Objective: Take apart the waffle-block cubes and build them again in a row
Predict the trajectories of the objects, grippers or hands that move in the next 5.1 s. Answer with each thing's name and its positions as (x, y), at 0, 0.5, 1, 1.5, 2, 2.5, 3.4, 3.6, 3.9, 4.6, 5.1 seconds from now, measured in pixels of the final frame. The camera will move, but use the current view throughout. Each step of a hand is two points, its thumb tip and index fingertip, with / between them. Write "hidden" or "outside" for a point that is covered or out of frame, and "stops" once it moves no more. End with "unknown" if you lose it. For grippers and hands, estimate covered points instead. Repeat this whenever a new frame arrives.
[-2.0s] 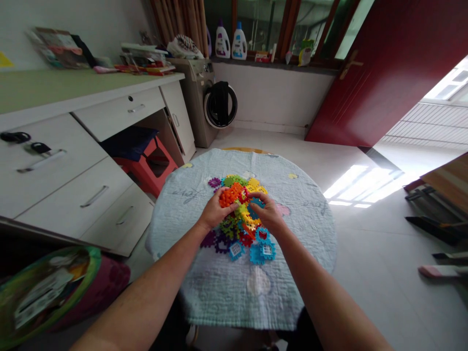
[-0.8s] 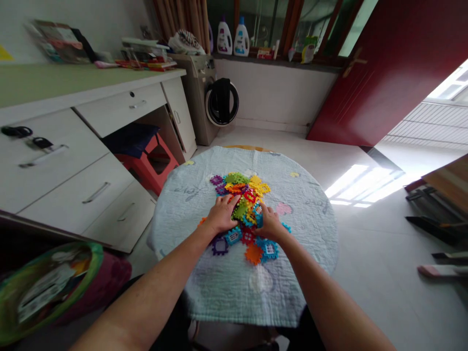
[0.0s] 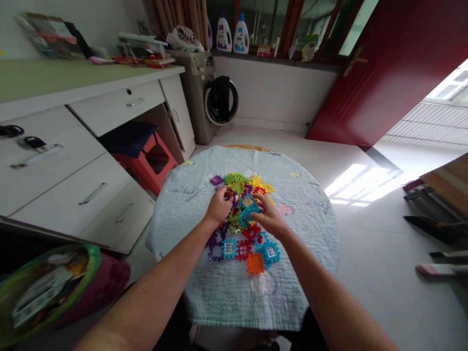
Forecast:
pile of colorful waffle blocks: (241, 214) (242, 220) (242, 220) (241, 223) (239, 231) (242, 229) (241, 232) (241, 231) (238, 236) (239, 233) (241, 233)
left hand: (236, 197)/(236, 190) (235, 217)/(226, 193) (241, 220)/(236, 187) (226, 223)/(224, 195) (215, 239)/(213, 198) (224, 215)/(230, 194) (248, 209)/(242, 197) (248, 211)/(247, 195) (248, 201)/(250, 195) (245, 196)/(245, 191) (229, 254)/(231, 218)
right hand: (252, 215)/(251, 196) (248, 184)/(259, 176) (237, 198)/(237, 194) (230, 182)/(239, 172) (230, 197)/(226, 190) (253, 217)/(248, 214) (252, 237)/(259, 205) (256, 224)/(264, 197) (254, 223)/(261, 194) (265, 239)/(268, 214) (265, 210)/(271, 198)

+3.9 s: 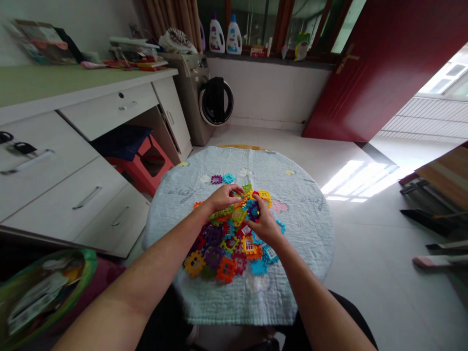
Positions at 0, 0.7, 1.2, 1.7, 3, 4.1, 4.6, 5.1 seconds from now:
pile of colorful waffle blocks: (232, 234) (234, 231) (236, 231) (233, 230) (235, 230) (233, 222) (232, 220) (233, 217)
left hand: (241, 199)/(244, 194) (240, 195)/(240, 190) (222, 252)/(225, 217) (220, 248)/(221, 210) (213, 281)/(206, 230) (242, 256)/(231, 216) (229, 268)/(218, 220) (232, 247)/(214, 213)
right hand: (247, 221)/(254, 192) (260, 237)/(262, 211) (259, 208)/(266, 196) (242, 212)/(244, 206) (259, 276)/(260, 222) (246, 217)/(249, 212) (254, 215)/(255, 202) (240, 236)/(248, 212)

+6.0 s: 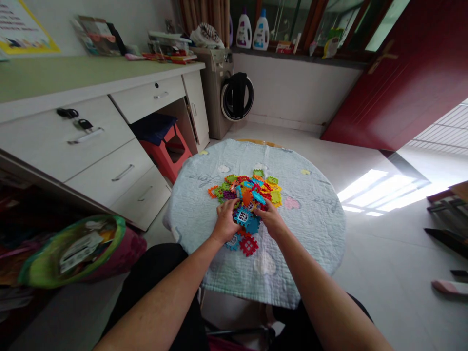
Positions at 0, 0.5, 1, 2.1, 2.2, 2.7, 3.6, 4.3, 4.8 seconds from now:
left hand: (243, 221)/(240, 200) (242, 195)/(232, 184) (232, 202)/(220, 184) (226, 193)/(228, 191) (225, 193)/(227, 190) (246, 223)/(251, 214) (243, 244)/(249, 219) (253, 234)/(258, 212) (232, 204)/(224, 187)
right hand: (252, 209)/(254, 200) (258, 202)/(255, 187) (253, 180)/(260, 176) (262, 197)/(259, 197) (260, 193)/(260, 199) (242, 177)/(244, 179) (251, 196)/(253, 184) (256, 216)/(252, 197) (276, 195)/(284, 185)

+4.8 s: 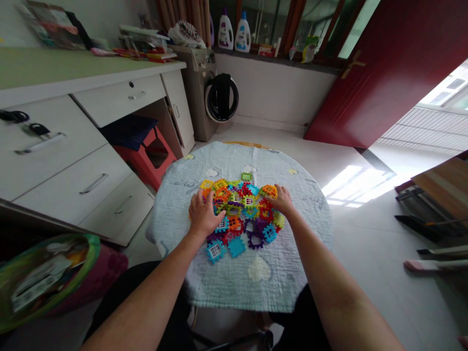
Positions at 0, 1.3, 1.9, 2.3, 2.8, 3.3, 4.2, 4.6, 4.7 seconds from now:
pile of colorful waffle blocks: (240, 213) (239, 218) (236, 218) (236, 222) (233, 228) (238, 228) (242, 226) stops
blue waffle block: hidden hidden hidden hidden hidden hidden (280, 248) (275, 242) (276, 235)
left hand: (222, 210)/(213, 193) (220, 210)/(221, 196) (222, 221)/(213, 200) (222, 223)/(216, 202) (215, 220)/(201, 196) (221, 229)/(223, 203) (214, 255)/(210, 211) (204, 242)/(213, 210) (207, 235)/(217, 207)
right hand: (266, 197)/(274, 186) (255, 204)/(251, 204) (228, 181)/(234, 178) (223, 193)/(226, 195) (204, 201)/(203, 192) (233, 188)/(232, 186) (271, 231)/(268, 215) (278, 252)/(273, 217) (277, 244)/(272, 215)

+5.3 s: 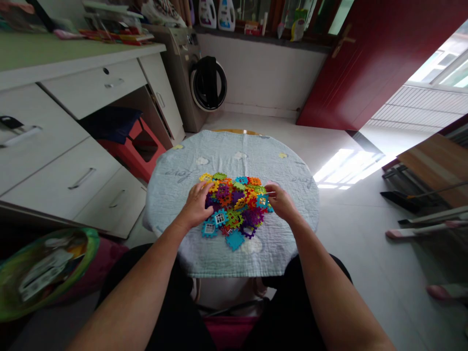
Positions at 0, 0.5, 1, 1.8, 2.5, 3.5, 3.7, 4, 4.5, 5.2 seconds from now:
blue waffle block: (263, 202) (266, 199) (277, 196) (270, 197) (268, 201) (276, 201) (277, 201) (282, 198) stops
left hand: (210, 205)/(213, 185) (208, 196)/(212, 187) (210, 198)/(207, 190) (217, 199)/(214, 185) (217, 201)/(214, 187) (211, 196)/(204, 187) (203, 190)/(197, 184) (190, 188)/(191, 182) (192, 189)/(192, 182) (194, 185)/(193, 176)
right hand: (270, 199)/(263, 190) (260, 202)/(271, 200) (270, 201)/(277, 188) (264, 207)/(266, 197) (270, 208)/(265, 196) (276, 208)/(275, 197) (277, 208)/(276, 199) (282, 206)/(281, 194) stops

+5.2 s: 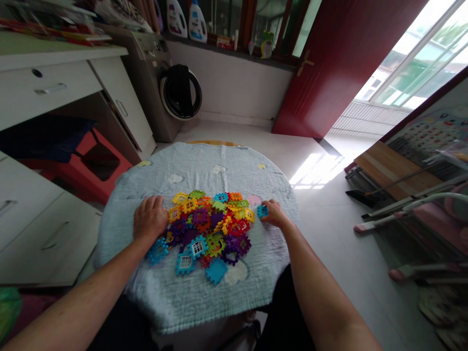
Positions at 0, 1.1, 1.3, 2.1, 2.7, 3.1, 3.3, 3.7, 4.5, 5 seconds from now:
blue waffle block: (262, 212) (262, 178) (262, 178) (267, 181) stops
yellow waffle block: (249, 214) (249, 214) (249, 214) (249, 214) (249, 214) (249, 214) (249, 214) (240, 216) (249, 214) (259, 214)
right hand: (263, 219)/(261, 206) (264, 184)/(261, 175) (264, 184)/(261, 175) (269, 188)/(265, 179) (267, 188)/(263, 174) (255, 217)/(249, 206) (256, 223)/(251, 214) (235, 222)/(233, 210) (249, 219)/(246, 209) (264, 213)/(260, 204)

